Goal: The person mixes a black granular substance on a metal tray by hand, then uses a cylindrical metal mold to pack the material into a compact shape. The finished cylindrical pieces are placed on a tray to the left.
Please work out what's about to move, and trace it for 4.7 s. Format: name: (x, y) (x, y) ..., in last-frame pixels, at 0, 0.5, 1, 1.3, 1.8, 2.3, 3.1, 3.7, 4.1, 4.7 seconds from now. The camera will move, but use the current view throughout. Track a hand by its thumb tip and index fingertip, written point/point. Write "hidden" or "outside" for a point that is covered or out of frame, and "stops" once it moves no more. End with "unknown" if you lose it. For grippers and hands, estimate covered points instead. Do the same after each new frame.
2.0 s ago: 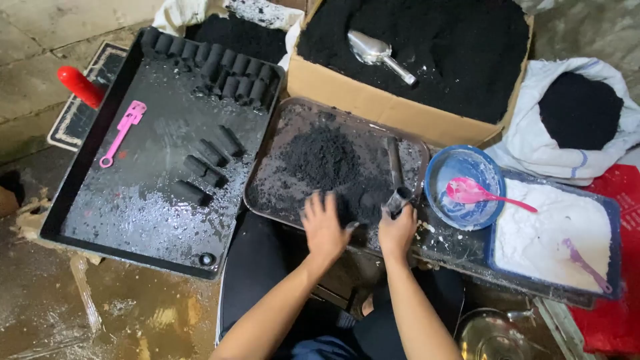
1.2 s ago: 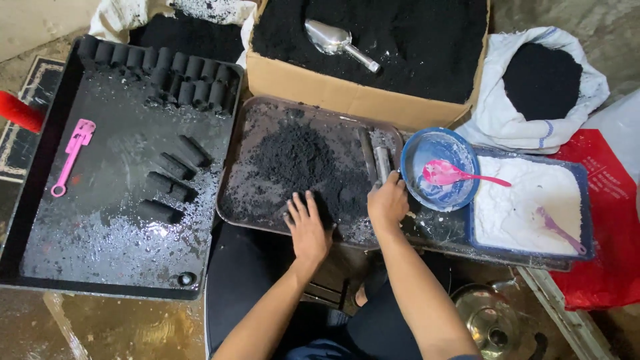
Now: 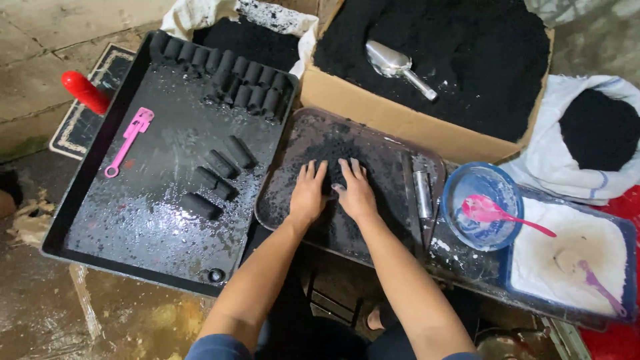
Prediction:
black cylindrical briquette: (216, 183) (216, 183) (207, 177) (203, 173) (205, 173) (204, 175) (343, 183) hidden hidden hidden
left hand: (324, 198)/(324, 161) (322, 211)/(326, 179) (333, 216)/(334, 190) (332, 222)/(332, 191) (336, 223)/(333, 191) (338, 218)/(336, 193) (340, 195)/(333, 174) (345, 189)/(349, 173) (342, 192)/(342, 171) (330, 198)/(345, 174)
right hand: (335, 185)/(341, 160) (346, 192)/(343, 172) (217, 197)/(215, 180) (196, 193)/(193, 168) (205, 186)/(189, 165) (203, 193)/(184, 167) (355, 188)/(341, 168) (363, 196)/(361, 175) (372, 187)/(371, 171) (354, 194)/(355, 174)

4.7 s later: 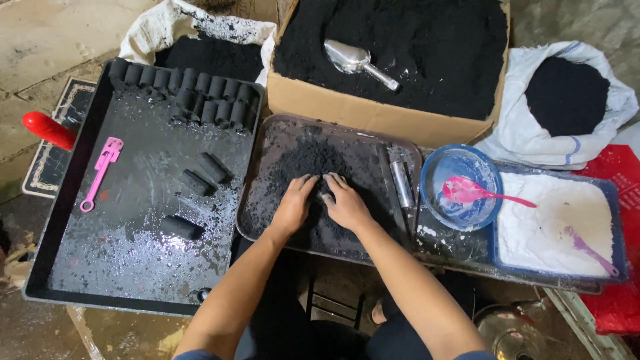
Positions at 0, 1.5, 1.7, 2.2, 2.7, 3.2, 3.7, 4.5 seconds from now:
left hand: (305, 202)/(316, 177) (311, 191)/(312, 168) (298, 182)/(309, 173) (308, 211)/(314, 180) (304, 187)/(313, 178) (312, 207)/(309, 158) (309, 202)/(312, 172) (307, 191)/(309, 157)
right hand: (326, 195)/(325, 175) (325, 186)/(326, 170) (333, 181)/(328, 169) (325, 217)/(323, 181) (332, 200)/(324, 181) (324, 182)/(320, 165) (328, 204)/(323, 176) (320, 176)/(318, 156)

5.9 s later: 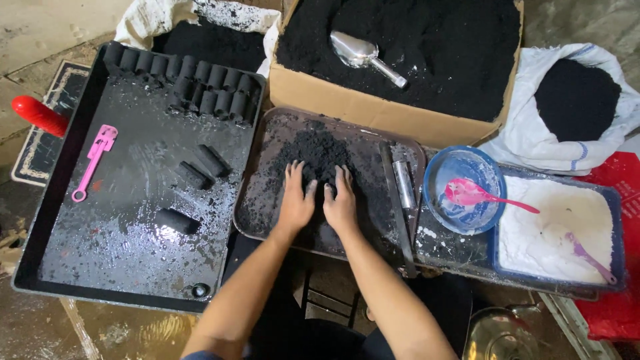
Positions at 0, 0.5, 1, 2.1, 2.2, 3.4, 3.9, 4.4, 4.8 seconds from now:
pile of damp black granular mixture: (317, 162) (323, 174) (319, 170) (323, 173) (319, 172) (313, 172) (313, 170) (308, 167) (307, 167)
left hand: (314, 181)/(303, 163) (304, 165)/(294, 150) (298, 145)/(291, 132) (312, 190)/(304, 143) (296, 234)/(302, 170) (307, 240)/(306, 179) (305, 222)/(297, 169) (252, 187)/(253, 152) (251, 178)/(255, 148)
right hand: (327, 186)/(336, 167) (349, 188)/(360, 174) (343, 154)/(348, 142) (337, 201)/(341, 169) (346, 239)/(343, 196) (324, 217)/(317, 176) (322, 235)/(317, 189) (298, 214)/(307, 179) (277, 229)/(281, 189)

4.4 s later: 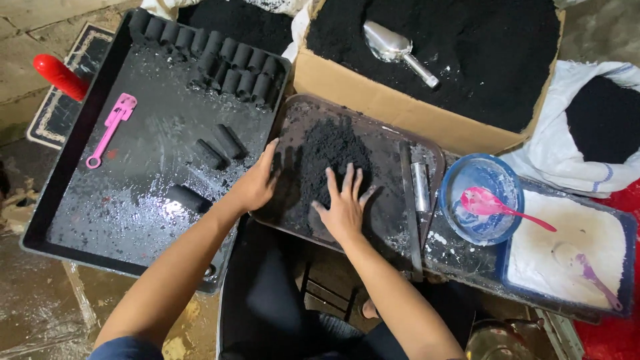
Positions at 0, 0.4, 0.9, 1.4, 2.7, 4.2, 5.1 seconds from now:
pile of damp black granular mixture: (331, 160) (331, 160) (331, 160) (327, 157) (339, 172) (340, 161) (338, 171)
left hand: (274, 174)/(279, 139) (275, 165)/(281, 134) (278, 181)/(287, 153) (280, 197)/(287, 164) (322, 171)/(342, 154) (340, 190)/(312, 151) (342, 150)/(343, 134)
right hand: (314, 206)/(328, 171) (292, 218)/(301, 179) (303, 231)/(305, 189) (311, 198)/(322, 163) (358, 170)/(349, 153) (354, 191)/(373, 180) (341, 158)/(345, 142)

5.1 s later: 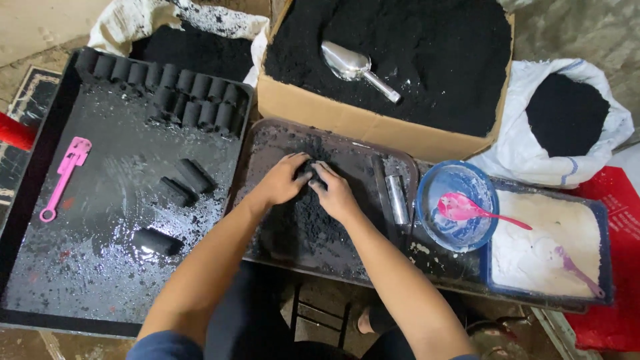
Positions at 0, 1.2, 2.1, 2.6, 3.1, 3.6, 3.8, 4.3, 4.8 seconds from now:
left hand: (311, 174)/(311, 156) (284, 200)/(301, 180) (282, 191)/(297, 180) (294, 216)/(268, 191) (308, 192)/(313, 180) (303, 192)/(315, 164) (302, 184)/(292, 154) (298, 153)/(290, 142) (305, 166)/(310, 156)
right hand: (311, 182)/(314, 164) (325, 200)/(319, 180) (331, 190)/(322, 180) (327, 214)/(342, 200) (319, 195)/(322, 179) (328, 186)/(318, 168) (323, 175)/(326, 157) (327, 162)/(329, 152) (311, 173)/(309, 160)

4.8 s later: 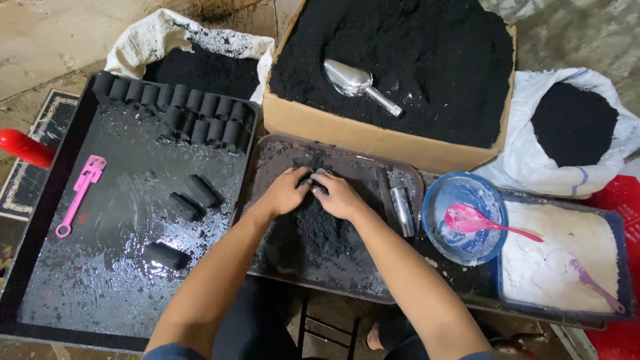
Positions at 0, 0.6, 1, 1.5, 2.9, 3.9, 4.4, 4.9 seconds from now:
left hand: (308, 181)/(314, 171) (301, 178)/(301, 166) (307, 184)/(308, 174) (305, 241)/(306, 188) (289, 205)/(270, 185) (291, 211)/(305, 188) (310, 242)/(299, 197) (310, 231)/(306, 190)
right hand: (314, 188)/(312, 175) (315, 177)/(317, 163) (311, 179)/(312, 165) (313, 235)/(310, 187) (323, 214)/(331, 191) (322, 201)/(316, 188) (330, 228)/(329, 198) (322, 218)/(322, 197)

